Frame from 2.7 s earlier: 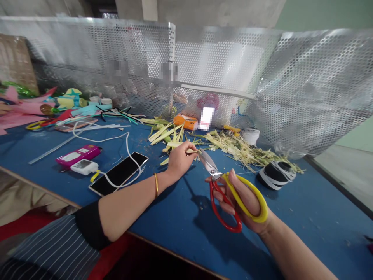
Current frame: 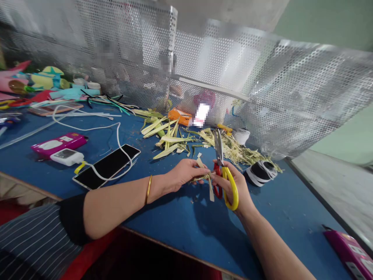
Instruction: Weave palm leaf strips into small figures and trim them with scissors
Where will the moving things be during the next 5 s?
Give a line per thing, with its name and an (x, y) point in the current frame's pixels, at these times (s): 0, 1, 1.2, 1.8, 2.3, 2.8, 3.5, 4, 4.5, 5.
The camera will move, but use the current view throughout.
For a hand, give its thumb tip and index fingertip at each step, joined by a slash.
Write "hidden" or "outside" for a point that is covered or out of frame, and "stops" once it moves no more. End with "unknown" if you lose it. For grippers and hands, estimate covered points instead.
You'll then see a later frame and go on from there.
red and yellow handled scissors: (223, 171) (226, 173) (226, 174) (227, 175) (227, 175) (230, 175) (231, 170) (222, 175) (222, 176) (225, 173)
small woven palm leaf figure: (208, 175) (213, 178) (214, 177) (213, 178) (215, 175) (215, 175) (211, 165) (206, 168) (207, 168) (194, 153)
left hand: (213, 170)/(209, 173) (214, 182)/(211, 188) (214, 181)/(213, 185) (214, 183)/(212, 184) (213, 180)/(215, 183) (212, 180)/(211, 174) (213, 168)/(213, 168) (212, 168)/(209, 172) (212, 165)/(208, 172) (197, 145)/(198, 149)
right hand: (210, 174)/(214, 163) (213, 172)/(214, 163) (215, 172)/(213, 164) (214, 173)/(214, 164) (215, 172)/(215, 164) (216, 170)/(220, 164) (216, 170)/(220, 161) (207, 178)/(210, 166) (208, 177)/(210, 166) (219, 173)/(214, 164)

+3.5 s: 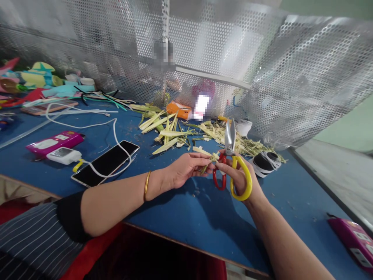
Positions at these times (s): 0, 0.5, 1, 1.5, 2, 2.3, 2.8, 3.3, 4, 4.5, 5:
red and yellow handled scissors: (232, 162) (223, 168) (223, 169) (226, 165) (220, 170) (221, 171) (221, 170) (221, 169) (228, 169) (226, 172) (226, 172)
small woven palm leaf figure: (212, 158) (207, 161) (207, 161) (193, 146) (190, 141) (191, 143) (191, 142) (191, 142) (199, 148) (199, 150) (199, 153)
left hand: (213, 161)/(213, 161) (213, 161)/(210, 165) (213, 158)/(209, 165) (196, 139)/(197, 142) (192, 133)/(194, 137) (196, 136)/(196, 140) (195, 136)/(196, 139) (194, 136)/(196, 138) (201, 145)/(200, 152) (201, 149)/(200, 157) (202, 149)/(200, 158)
right hand: (217, 163)/(220, 153) (208, 172)/(211, 159) (209, 170)/(211, 159) (220, 166)/(214, 157) (209, 172)/(208, 168) (210, 171)/(208, 168) (209, 172)/(208, 166) (210, 170)/(209, 165) (218, 172)/(215, 167) (214, 174)/(213, 177) (213, 177)/(213, 177)

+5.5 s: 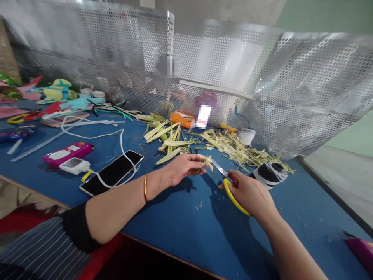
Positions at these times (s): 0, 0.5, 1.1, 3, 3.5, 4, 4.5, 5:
red and yellow handled scissors: (230, 181) (216, 188) (216, 187) (206, 181) (217, 179) (236, 173) (240, 174) (240, 174)
small woven palm leaf figure: (207, 162) (208, 159) (248, 139) hidden hidden hidden hidden hidden
pale green palm leaf: hidden hidden hidden (168, 157) (168, 157) (168, 157) (170, 155) (212, 163)
left hand: (206, 164)/(206, 162) (209, 164)/(206, 162) (247, 141)/(247, 143) unknown
right hand: (223, 181)/(229, 173) (210, 192)/(215, 187) (209, 189)/(215, 185) (202, 185)/(203, 177) (214, 182)/(213, 174) (238, 175)/(241, 171) (216, 179)/(215, 174) (211, 161)/(211, 167)

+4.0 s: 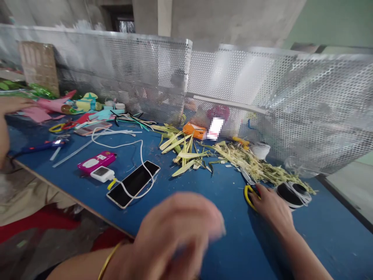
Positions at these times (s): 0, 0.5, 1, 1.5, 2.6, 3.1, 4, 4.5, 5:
pale green palm leaf: (183, 169) (185, 166) (228, 177) (224, 190) (225, 194) (222, 189) (201, 156) (198, 154) (202, 159)
left hand: (202, 227)/(217, 219) (181, 170)/(178, 176) (229, 184)/(224, 187) (229, 183)/(224, 185) (201, 158)/(203, 165) (228, 180)/(225, 185) (204, 157)/(204, 162) (200, 155)/(201, 159) (206, 160)/(207, 166)
right hand: (254, 191)/(257, 187) (231, 194)/(230, 188) (228, 176)/(227, 182) (222, 186)/(227, 194) (230, 202)/(237, 206) (219, 190)/(224, 200) (248, 191)/(245, 178) (254, 186)/(238, 181) (244, 187)/(240, 193)

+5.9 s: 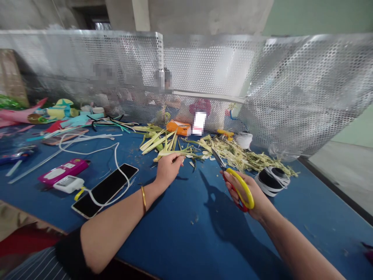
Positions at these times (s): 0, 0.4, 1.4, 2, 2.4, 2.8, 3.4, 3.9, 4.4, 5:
red and yellow handled scissors: (231, 176) (208, 180) (226, 179) stops
pale green palm leaf: (181, 156) (180, 165) (195, 185) (216, 189) (212, 183) (209, 188) (208, 189) (208, 190) (204, 182) (191, 165)
left hand: (183, 156)/(184, 163) (184, 161)/(185, 164) (201, 176)/(198, 182) (211, 202)/(208, 202) (211, 191)/(208, 196) (211, 189)/(206, 192) (214, 185)/(211, 192) (215, 183)/(210, 191) (206, 178)/(205, 184) (193, 166)/(190, 175)
right hand: (222, 174)/(226, 183) (210, 179)/(209, 179) (212, 182)/(214, 172) (231, 168)/(236, 178) (208, 184)/(212, 188) (202, 194)/(209, 195) (205, 189)/(209, 195) (206, 191)/(207, 193) (212, 187)/(211, 187) (235, 169)/(238, 175)

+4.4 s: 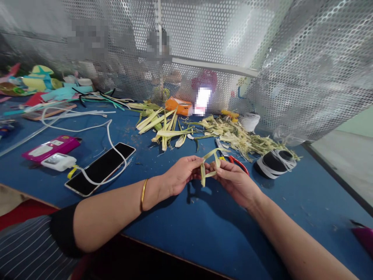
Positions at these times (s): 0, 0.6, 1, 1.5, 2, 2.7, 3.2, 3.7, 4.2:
pale green palm leaf: (205, 163) (192, 145) (189, 151) (204, 162) (182, 148) (183, 157) (186, 162) (173, 155) (178, 154)
thin palm leaf strip: hidden hidden hidden hidden (207, 166) (208, 164) (203, 169) (194, 166) (203, 163)
left hand: (208, 159)/(206, 165) (193, 147)/(191, 156) (194, 148)/(195, 153) (210, 160)/(208, 163) (187, 142)/(189, 147) (193, 143)/(190, 154) (200, 148)/(198, 158) (180, 135)/(178, 147) (177, 132)/(186, 145)
right hand: (214, 169)/(213, 169) (242, 150)/(244, 157) (242, 148)/(241, 156) (203, 173)/(208, 186) (209, 170)/(218, 186) (207, 165)/(203, 182) (204, 171)/(206, 192) (203, 177)/(207, 197) (211, 177)/(215, 201)

